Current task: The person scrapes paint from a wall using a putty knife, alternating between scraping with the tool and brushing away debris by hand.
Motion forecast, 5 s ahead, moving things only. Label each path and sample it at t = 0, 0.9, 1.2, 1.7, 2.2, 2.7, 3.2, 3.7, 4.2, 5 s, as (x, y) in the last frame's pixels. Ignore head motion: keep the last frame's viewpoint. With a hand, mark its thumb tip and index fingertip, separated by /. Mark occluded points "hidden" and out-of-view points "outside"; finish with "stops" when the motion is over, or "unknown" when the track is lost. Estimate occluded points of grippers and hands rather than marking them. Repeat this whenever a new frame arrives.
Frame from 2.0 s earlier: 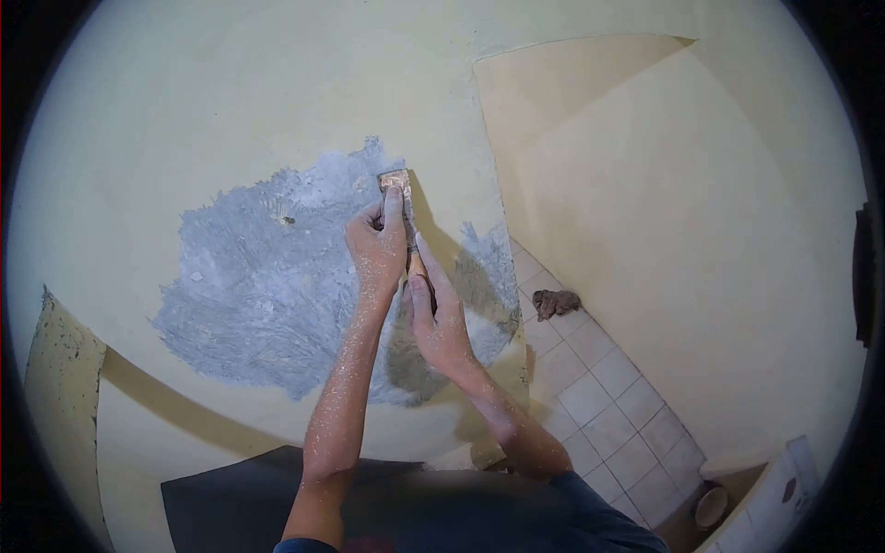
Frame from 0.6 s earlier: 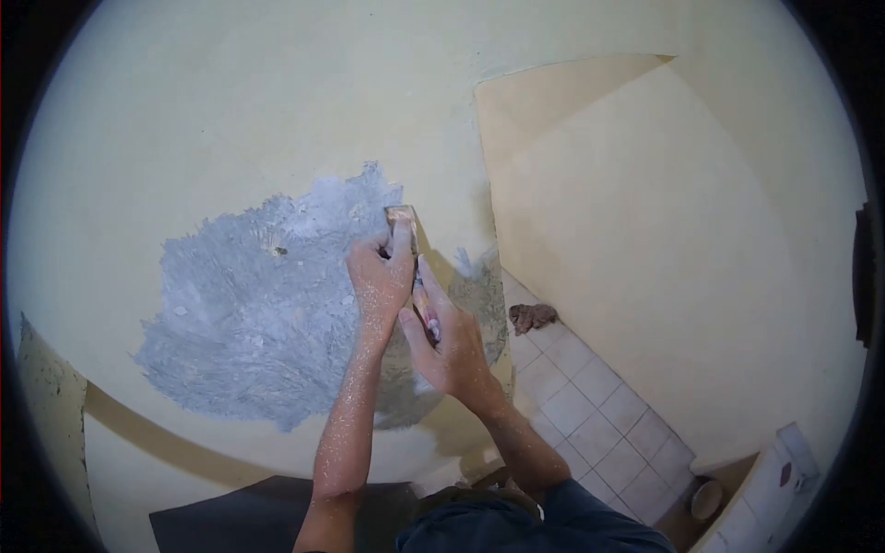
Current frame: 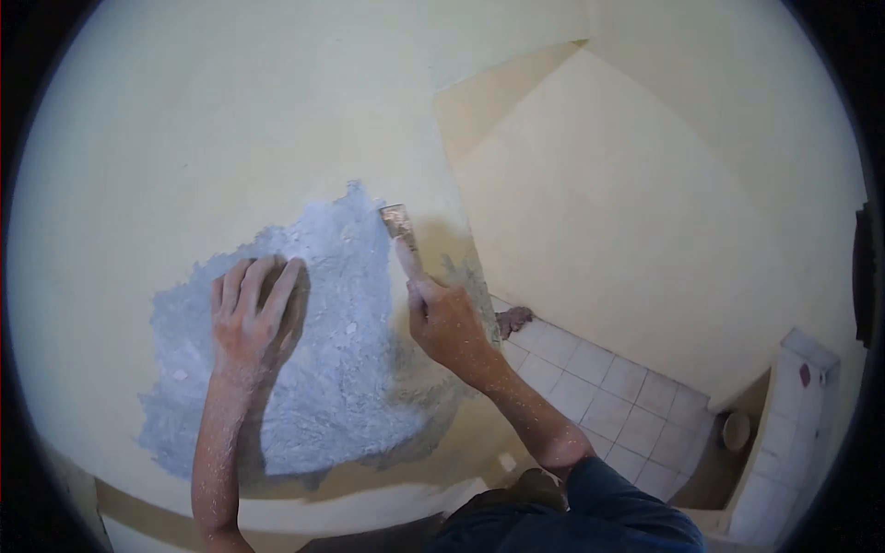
metal putty knife: (408, 249) (411, 252) (410, 241) (412, 234) (409, 225) (404, 207) (417, 229) (418, 225) (410, 213) (406, 205)
left hand: (289, 289)/(292, 267) (298, 293)/(293, 280) (295, 291)/(292, 278) (297, 293)/(288, 287) (297, 296)/(287, 297) (302, 301)/(283, 301) (306, 313)/(280, 304) (305, 306)/(281, 299) (304, 307)/(282, 300) (298, 301)/(280, 300)
right hand: (416, 288)/(407, 239) (426, 302)/(411, 247) (427, 293)/(412, 236) (432, 286)/(415, 232) (430, 276)/(409, 221) (420, 259)/(406, 197) (432, 276)/(414, 220) (433, 269)/(411, 214) (428, 263)/(409, 205) (419, 254)/(404, 201)

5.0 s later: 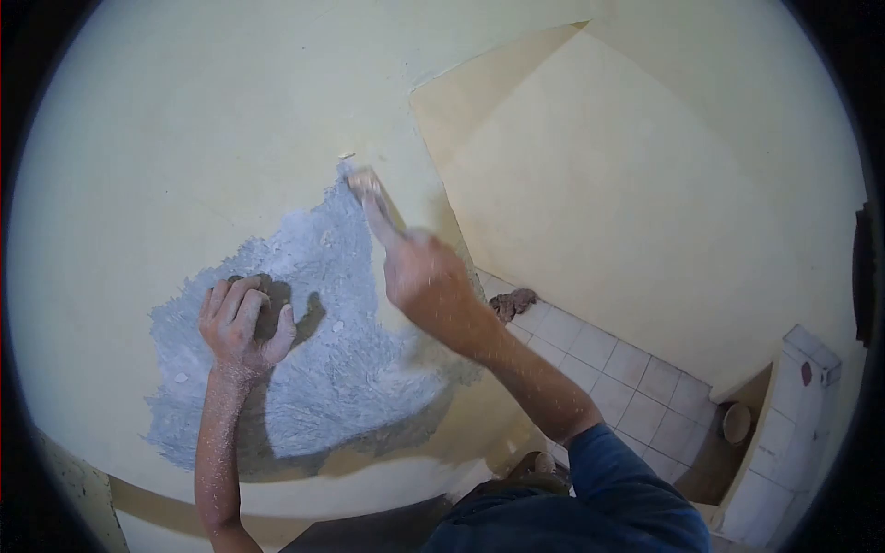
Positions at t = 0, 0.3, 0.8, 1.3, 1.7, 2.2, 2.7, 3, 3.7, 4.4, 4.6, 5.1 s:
metal putty knife: (382, 210) (367, 224) (364, 204) (371, 192) (365, 230) (359, 235) (354, 213) (349, 230) (515, 339) (612, 375) (617, 382) (586, 420)
left hand: (282, 307)/(264, 308) (282, 303)/(262, 305) (283, 306)/(261, 299) (285, 298)/(259, 306) (281, 297)/(255, 307) (273, 295)/(250, 308) (274, 298)/(248, 313) (282, 296)/(248, 314) (338, 186)/(318, 122) (318, 139)/(323, 119) (324, 157)/(330, 143) (323, 139)/(327, 123)
right hand: (397, 258)/(378, 207) (385, 270)/(366, 212) (386, 258)/(362, 203) (382, 249)/(372, 186) (376, 277)/(360, 217) (376, 280)/(360, 224) (374, 250)/(354, 190) (368, 256)/(349, 193) (521, 364)/(509, 321) (610, 391)/(613, 361) (616, 396)/(617, 369) (582, 433)/(583, 410)

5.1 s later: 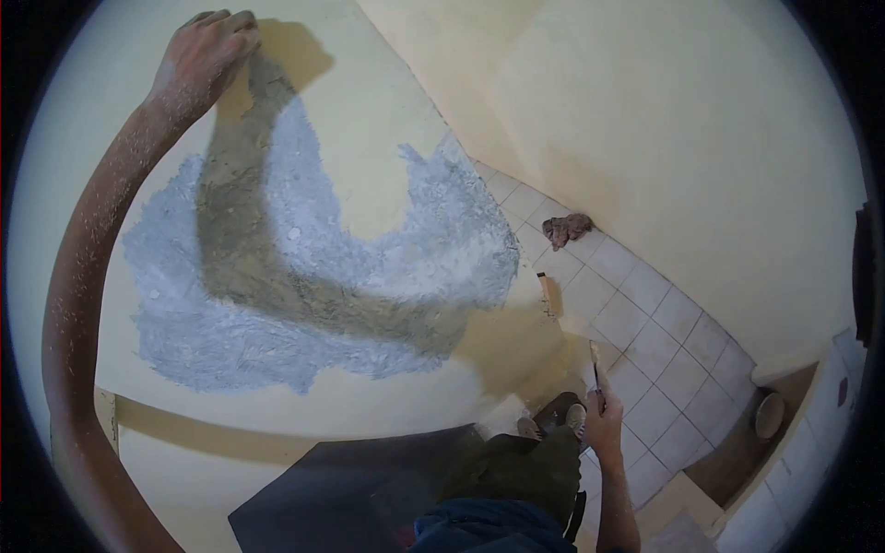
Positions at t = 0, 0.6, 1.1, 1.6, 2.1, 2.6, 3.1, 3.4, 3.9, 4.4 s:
metal putty knife: (599, 377) (596, 393) (610, 400) (429, 309) (394, 282) (393, 279) (383, 277) (374, 272) stops
left hand: (242, 49)/(247, 34) (241, 36)/(240, 23) (237, 26)/outside (365, 251)/(362, 275) (384, 261)/(384, 285) (379, 254)/(384, 284) (367, 259)/(373, 287) (357, 254)/(365, 284) (353, 251)/(357, 278) (355, 248)/(361, 276)
right hand: (591, 394)/(598, 364) (587, 412)/(596, 387) (600, 418)/(611, 393) (428, 337)/(429, 300) (395, 318)/(396, 276) (397, 318)/(398, 274) (387, 318)/(388, 276) (375, 315)/(376, 276) (383, 320)/(377, 311) (384, 308)/(373, 316)

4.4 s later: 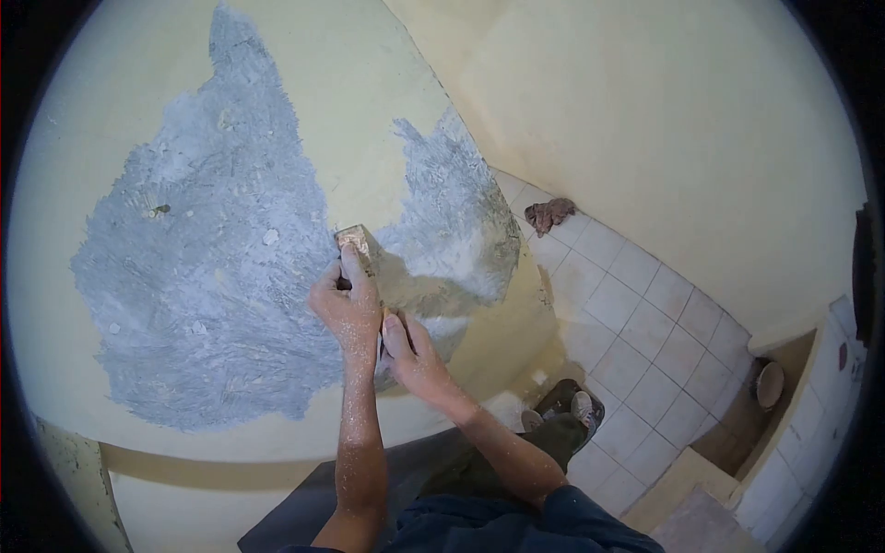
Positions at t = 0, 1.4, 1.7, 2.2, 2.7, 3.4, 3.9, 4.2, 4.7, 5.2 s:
metal putty knife: (372, 281) (362, 285) (356, 294) (356, 272) (354, 290) (348, 278) (346, 271) (346, 275) (341, 281) (356, 279)
left hand: (346, 249)/(356, 282) (335, 254)/(351, 287) (330, 258)/(344, 300) (329, 241)/(347, 284) (330, 256)/(347, 295) (335, 250)/(348, 287) (337, 240)/(351, 283) (334, 244)/(347, 285) (330, 249)/(341, 291) (349, 243)/(354, 285)
right hand: (388, 319)/(374, 329) (379, 334)/(375, 296) (368, 339)/(364, 295) (372, 323)/(367, 276) (372, 337)/(366, 292) (365, 329)/(362, 278) (365, 315)/(360, 269) (364, 317)/(360, 270) (352, 329)/(354, 278) (364, 323)/(363, 281)

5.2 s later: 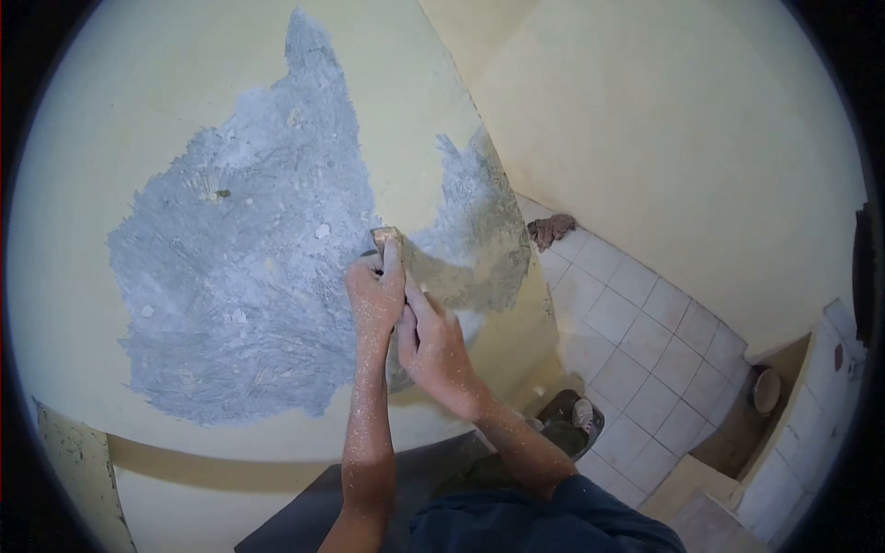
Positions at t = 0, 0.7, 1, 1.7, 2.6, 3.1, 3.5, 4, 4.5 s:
metal putty knife: (398, 274) (404, 278) (402, 281) (398, 274) (403, 266) (406, 268) (408, 260) (435, 272) (450, 272)
left hand: (392, 242)/(393, 281) (399, 244)/(396, 287) (396, 254)/(390, 293) (391, 242)/(388, 284) (393, 238)/(400, 278) (342, 260)/(341, 283) (293, 239)/(302, 202) (307, 264)/(325, 244) (285, 190)/(277, 190)
right hand: (406, 313)/(406, 275) (410, 316)/(410, 281) (408, 322)/(407, 290) (402, 317)/(407, 271) (414, 317)/(413, 277) (412, 310)/(410, 259) (415, 299)/(417, 243) (439, 311)/(440, 259) (450, 312)/(452, 262)

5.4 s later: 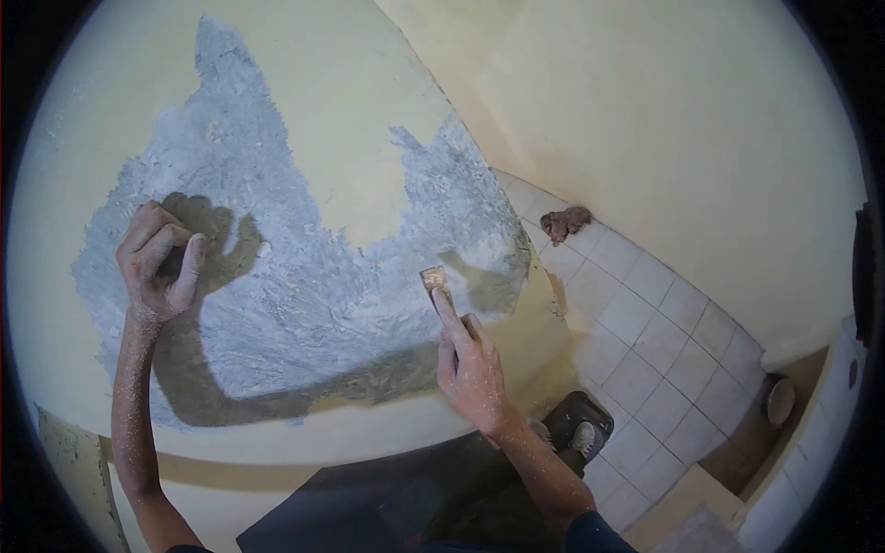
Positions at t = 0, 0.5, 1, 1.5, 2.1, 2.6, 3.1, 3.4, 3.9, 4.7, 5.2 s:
metal putty knife: (444, 304) (379, 263) (373, 243) (374, 268) (369, 263) (361, 285) (364, 274) (355, 277) (358, 239) (381, 301) (383, 275)
left hand: (195, 235)/(185, 246) (192, 240)/(184, 248) (186, 260)/(180, 267) (186, 252)/(177, 266) (186, 249)/(175, 270) (188, 244)/(175, 271) stops
right hand: (446, 339)/(442, 285) (386, 307)/(366, 246) (376, 295)/(359, 232) (379, 307)/(358, 249) (373, 307)/(357, 246) (370, 319)/(351, 264) (367, 313)/(350, 248) (357, 314)/(338, 244) (356, 295)/(344, 218) (384, 342)/(372, 282) (386, 319)/(375, 256)

